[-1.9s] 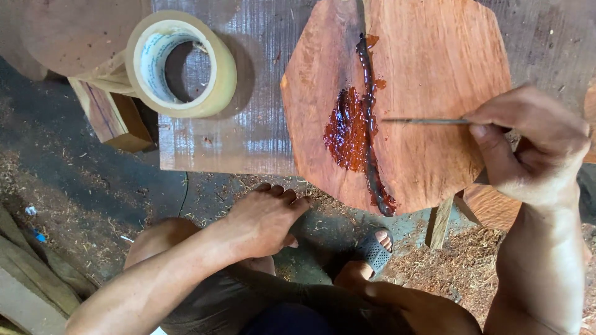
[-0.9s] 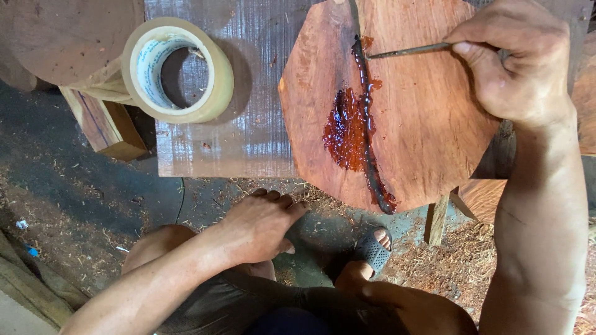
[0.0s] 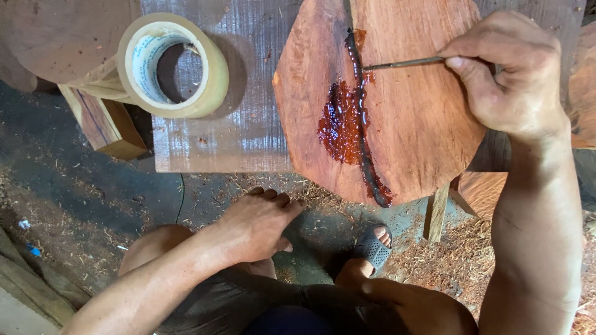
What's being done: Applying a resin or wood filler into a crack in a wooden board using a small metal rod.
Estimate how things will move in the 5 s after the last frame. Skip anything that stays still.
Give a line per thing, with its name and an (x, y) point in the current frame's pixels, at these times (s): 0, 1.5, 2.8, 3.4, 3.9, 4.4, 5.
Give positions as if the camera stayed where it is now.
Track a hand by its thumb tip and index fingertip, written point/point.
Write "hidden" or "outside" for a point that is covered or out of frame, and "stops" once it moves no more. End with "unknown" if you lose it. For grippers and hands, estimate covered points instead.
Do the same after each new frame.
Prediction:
thin metal rod: (411, 62) (393, 118) (403, 114) (401, 115) (405, 130) (404, 136) (405, 137)
right hand: (460, 59)/(454, 56) (426, 142)/(428, 146) (443, 126)/(438, 124) (445, 130)/(441, 126) (453, 145)/(447, 141) (457, 150)/(447, 149) (454, 148)/(445, 146)

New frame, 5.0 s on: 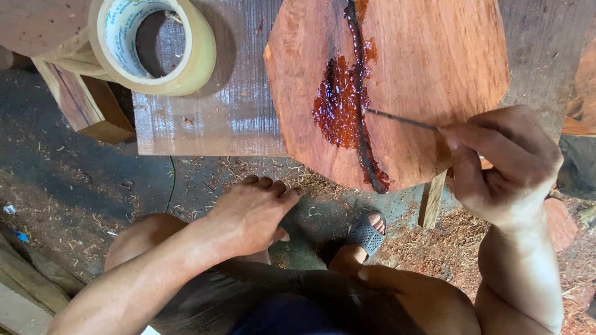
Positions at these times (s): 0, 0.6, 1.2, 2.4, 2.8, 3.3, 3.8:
thin metal rod: (409, 121) (409, 133) (406, 145) (381, 64) (380, 85) (376, 65) (372, 90)
right hand: (461, 133)/(451, 130) (462, 147)/(453, 144) (465, 165)/(452, 156) (428, 66)/(421, 64) (425, 79)/(418, 71) (422, 79)/(414, 73) (415, 80)/(410, 77)

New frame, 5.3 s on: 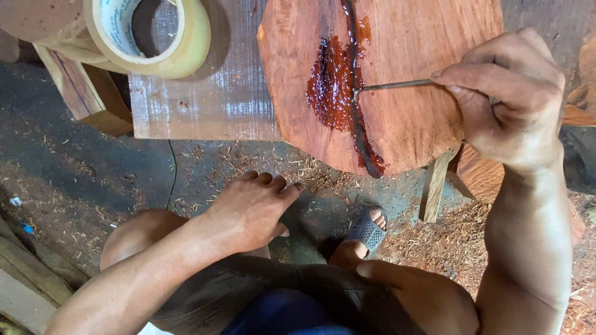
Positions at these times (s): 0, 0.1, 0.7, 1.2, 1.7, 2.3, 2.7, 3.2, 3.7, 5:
thin metal rod: (401, 84) (403, 83) (411, 91) (407, 84) (410, 80) (415, 76) (433, 77) (408, 115) (399, 53) (410, 54)
right hand: (463, 87)/(450, 83) (463, 82)/(451, 79) (461, 86)/(456, 84) (462, 83)/(456, 79) (468, 83)/(458, 72) (466, 73)/(461, 68) (496, 89)/(489, 76) (462, 110)/(453, 111) (457, 78)/(445, 72) (458, 43)/(453, 44)

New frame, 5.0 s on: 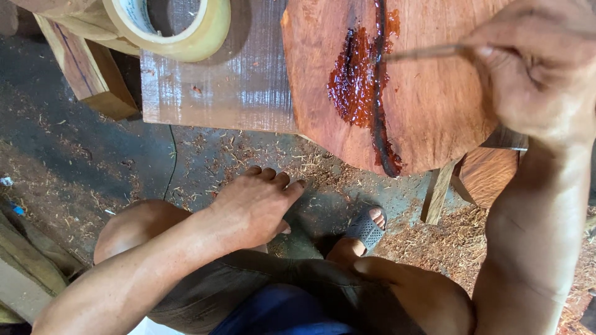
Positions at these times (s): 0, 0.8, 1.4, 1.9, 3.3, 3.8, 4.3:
thin metal rod: (426, 52) (411, 30) (404, 60) (395, 46) (411, 107) (420, 99) (430, 85)
right hand: (478, 43)/(473, 44) (476, 25)/(454, 28) (451, 45)/(441, 48) (447, 45)/(440, 48) (458, 90)/(459, 84) (472, 90)/(472, 86) (489, 84)/(480, 80)

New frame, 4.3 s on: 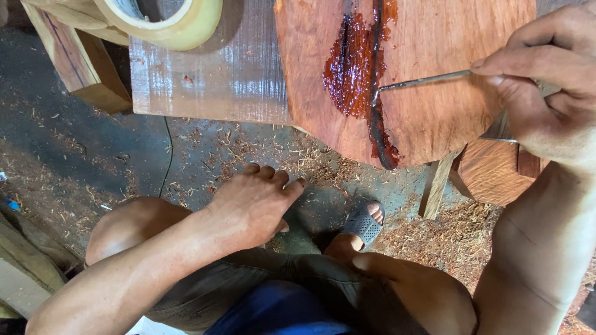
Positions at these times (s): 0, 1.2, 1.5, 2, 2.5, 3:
thin metal rod: (432, 79) (445, 67) (430, 86) (440, 82) (428, 151) (418, 192)
left hand: (284, 229)/(302, 178) (285, 231)/(302, 179) (286, 230)/(302, 180) (285, 231)/(301, 181) (291, 227)/(293, 185) (284, 282)/(290, 246)
right hand: (493, 78)/(484, 73) (501, 75)/(493, 72) (482, 78)/(479, 75) (512, 83)/(493, 76) (493, 172)/(480, 161) (462, 234)/(465, 216)

